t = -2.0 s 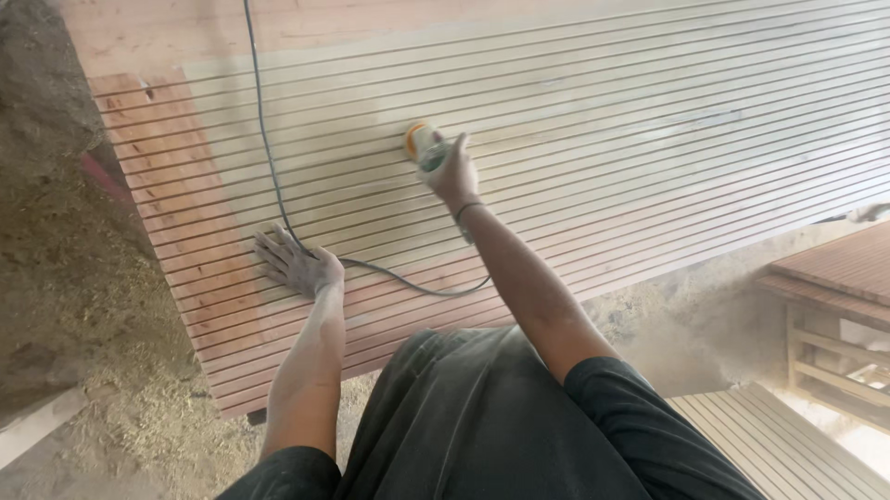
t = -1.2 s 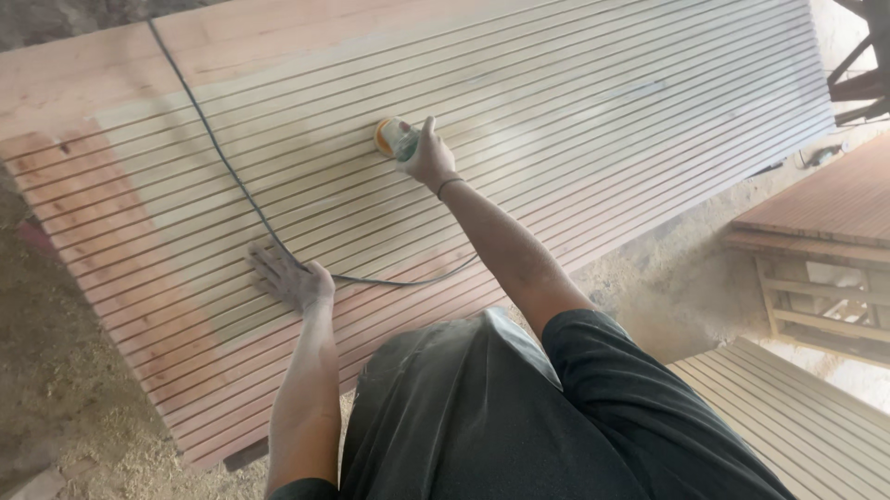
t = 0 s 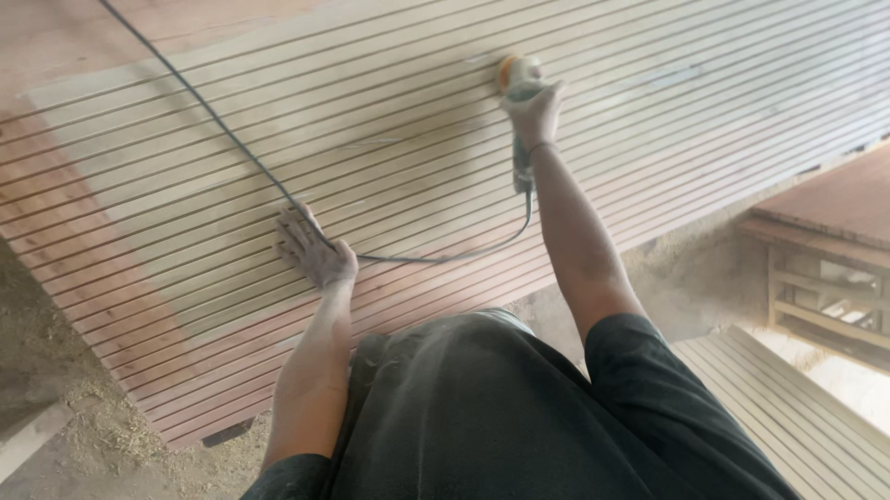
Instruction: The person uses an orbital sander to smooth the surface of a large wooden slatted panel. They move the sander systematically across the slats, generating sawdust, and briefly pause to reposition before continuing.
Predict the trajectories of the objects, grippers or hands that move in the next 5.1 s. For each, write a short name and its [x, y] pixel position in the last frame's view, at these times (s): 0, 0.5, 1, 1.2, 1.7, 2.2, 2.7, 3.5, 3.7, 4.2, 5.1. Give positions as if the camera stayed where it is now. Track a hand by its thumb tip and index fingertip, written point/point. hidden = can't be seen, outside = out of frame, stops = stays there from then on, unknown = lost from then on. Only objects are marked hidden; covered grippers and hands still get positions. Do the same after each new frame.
corded sander with orange pad: [521, 86] [327, 158] [318, 165] [398, 127] [545, 72] [415, 98] [224, 172] [431, 100] [485, 85] [434, 89] [399, 115]
left hand: [338, 237]/[295, 207] [313, 252]/[264, 229] [310, 249]/[263, 233] [318, 239]/[272, 223] [318, 235]/[276, 222] [275, 259]/[232, 241] [224, 273]/[177, 267] [293, 251]/[239, 227] [305, 247]/[257, 218] [295, 242]/[244, 219] [305, 235]/[256, 220]
right hand: [502, 96]/[545, 79] [327, 180]/[358, 122] [319, 189]/[342, 128] [396, 148]/[431, 94] [521, 84]/[550, 69] [404, 117]/[458, 71] [231, 195]/[252, 134] [421, 123]/[463, 81] [470, 107]/[520, 76] [418, 110]/[466, 77] [395, 139]/[420, 95]

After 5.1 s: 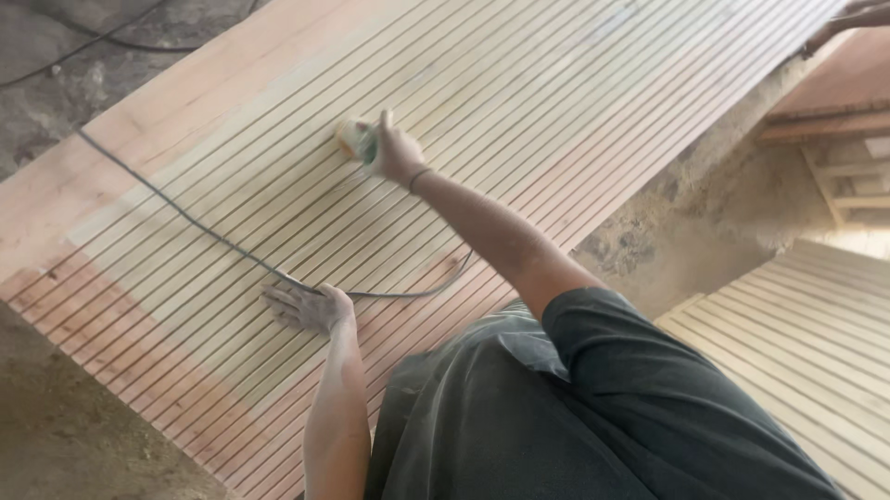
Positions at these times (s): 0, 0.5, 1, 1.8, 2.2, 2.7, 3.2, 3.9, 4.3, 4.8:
corded sander with orange pad: [362, 142] [478, 50] [343, 128] [294, 164] [411, 87] [357, 108] [226, 221] [348, 130] [243, 206] [296, 170]
left hand: [315, 275]/[271, 276] [323, 262]/[271, 264] [306, 281]/[263, 272] [300, 283]/[258, 280] [302, 279]/[260, 278] [303, 280]/[259, 276] [304, 289]/[258, 284] [302, 290]/[256, 283] [295, 288]/[253, 284] [295, 290]/[262, 281]
right hand: [366, 163]/[374, 118] [459, 65]/[499, 38] [339, 148]/[354, 102] [304, 186]/[307, 122] [404, 109]/[433, 64] [354, 130]/[379, 84] [241, 239]/[238, 192] [346, 154]/[369, 111] [256, 223]/[261, 177] [308, 189]/[308, 127]

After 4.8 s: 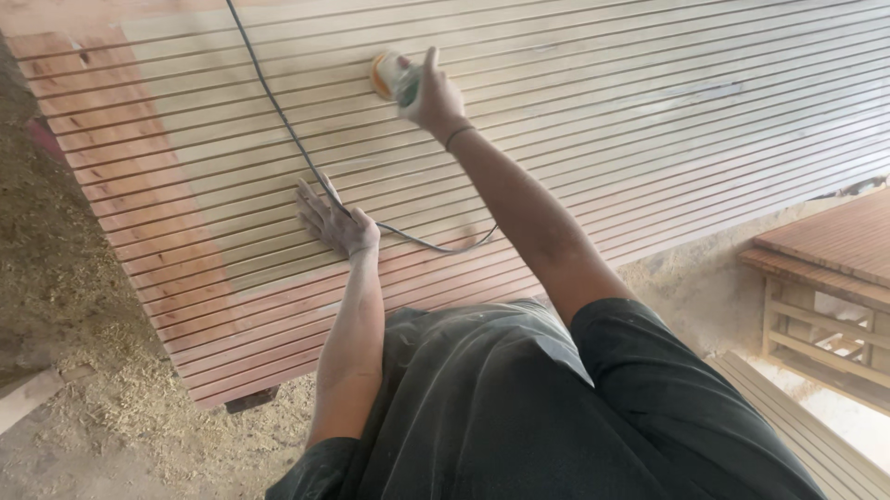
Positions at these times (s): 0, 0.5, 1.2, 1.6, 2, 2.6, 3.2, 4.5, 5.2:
corded sander with orange pad: [399, 82] [473, 72] [321, 86] [437, 57] [530, 46] [620, 34] [374, 51] [459, 42] [601, 27]
left hand: [352, 198]/[319, 174] [350, 200]/[318, 173] [353, 193]/[308, 175] [360, 191]/[314, 172] [370, 185]/[318, 169] [374, 188]/[324, 167] [220, 209]/[191, 199] [306, 160]/[281, 133] [426, 68]/[423, 23]
right hand: [400, 107]/[433, 47] [455, 93]/[500, 66] [329, 111]/[356, 50] [433, 84]/[469, 37] [519, 70]/[566, 33] [599, 41]/[631, 36] [365, 71]/[403, 25] [450, 66]/[492, 25] [580, 30]/[639, 30]

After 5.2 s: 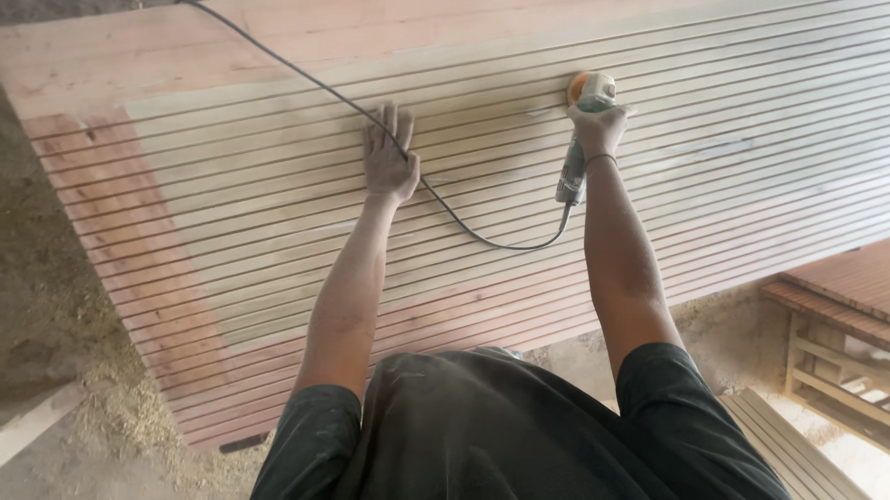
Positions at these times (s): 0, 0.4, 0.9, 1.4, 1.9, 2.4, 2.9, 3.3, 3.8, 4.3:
corded sander with orange pad: [592, 101] [429, 113] [235, 166] [365, 137] [563, 113] [543, 84] [313, 127] [284, 132] [453, 97] [570, 79]
left hand: [408, 150]/[405, 107] [236, 173]/[207, 165] [185, 219]/[152, 207] [279, 194]/[248, 161] [441, 161]/[433, 114] [327, 183]/[296, 157] [226, 224]/[192, 209] [247, 228]/[208, 200] [346, 157]/[322, 113] [432, 147]/[428, 102]
right hand: [570, 106]/[632, 105] [416, 132]/[449, 93] [244, 186]/[257, 141] [365, 158]/[398, 108] [548, 125]/[591, 104] [522, 96]/[569, 84] [312, 142]/[341, 93] [287, 152]/[305, 106] [446, 120]/[485, 81] [554, 94]/[600, 70]

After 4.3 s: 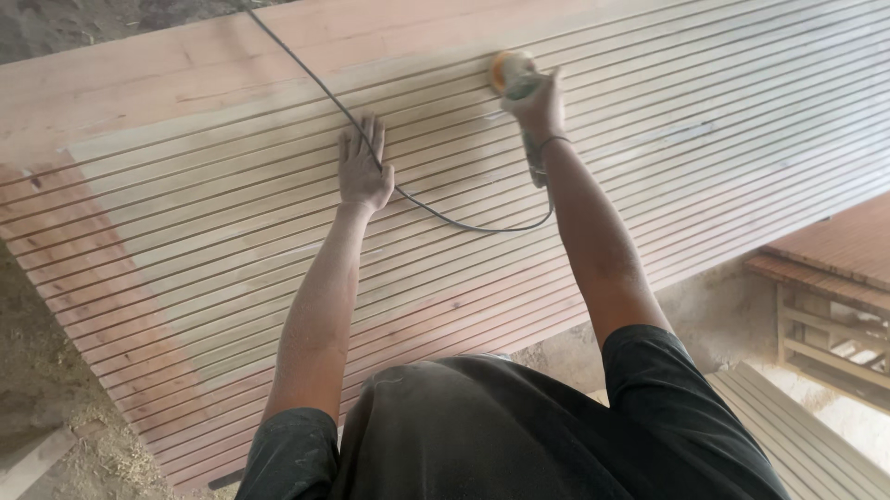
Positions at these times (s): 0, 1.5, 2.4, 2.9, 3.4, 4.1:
corded sander with orange pad: [519, 81] [345, 126] [574, 66] [491, 58] [304, 112] [346, 96]
left hand: [386, 161]/[377, 117] [255, 213]/[226, 180] [416, 142]/[415, 96] [285, 207]/[254, 178] [205, 221]/[171, 204] [209, 216]/[164, 205]
right hand: [504, 96]/[547, 69] [347, 150]/[378, 96] [558, 81]/[612, 58] [469, 72]/[522, 52] [304, 132]/[333, 94] [345, 116]/[378, 62]

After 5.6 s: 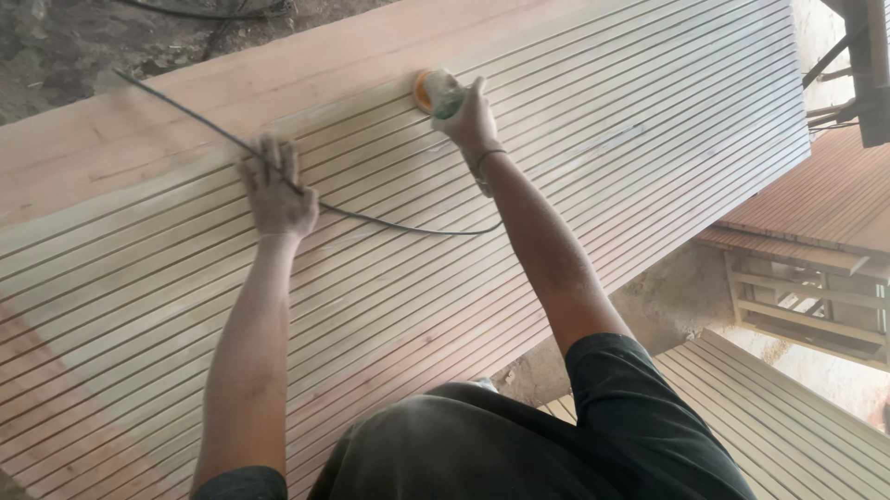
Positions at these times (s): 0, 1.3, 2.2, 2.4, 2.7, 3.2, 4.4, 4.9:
corded sander with orange pad: [441, 97] [287, 182] [475, 96] [516, 88] [544, 112] [364, 208] [556, 173] [446, 209]
left hand: [307, 179]/[289, 136] [214, 343]/[233, 285] [340, 195]/[315, 156] [390, 175]/[377, 136] [369, 194]/[361, 153] [274, 346]/[246, 297] [424, 266]/[429, 225] [282, 332]/[241, 321]
right hand: [435, 119]/[473, 82] [294, 198]/[316, 154] [470, 112]/[513, 78] [505, 101]/[529, 84] [530, 98]/[545, 99] [364, 223]/[394, 189] [541, 184]/[581, 166] [441, 223]/[475, 201]

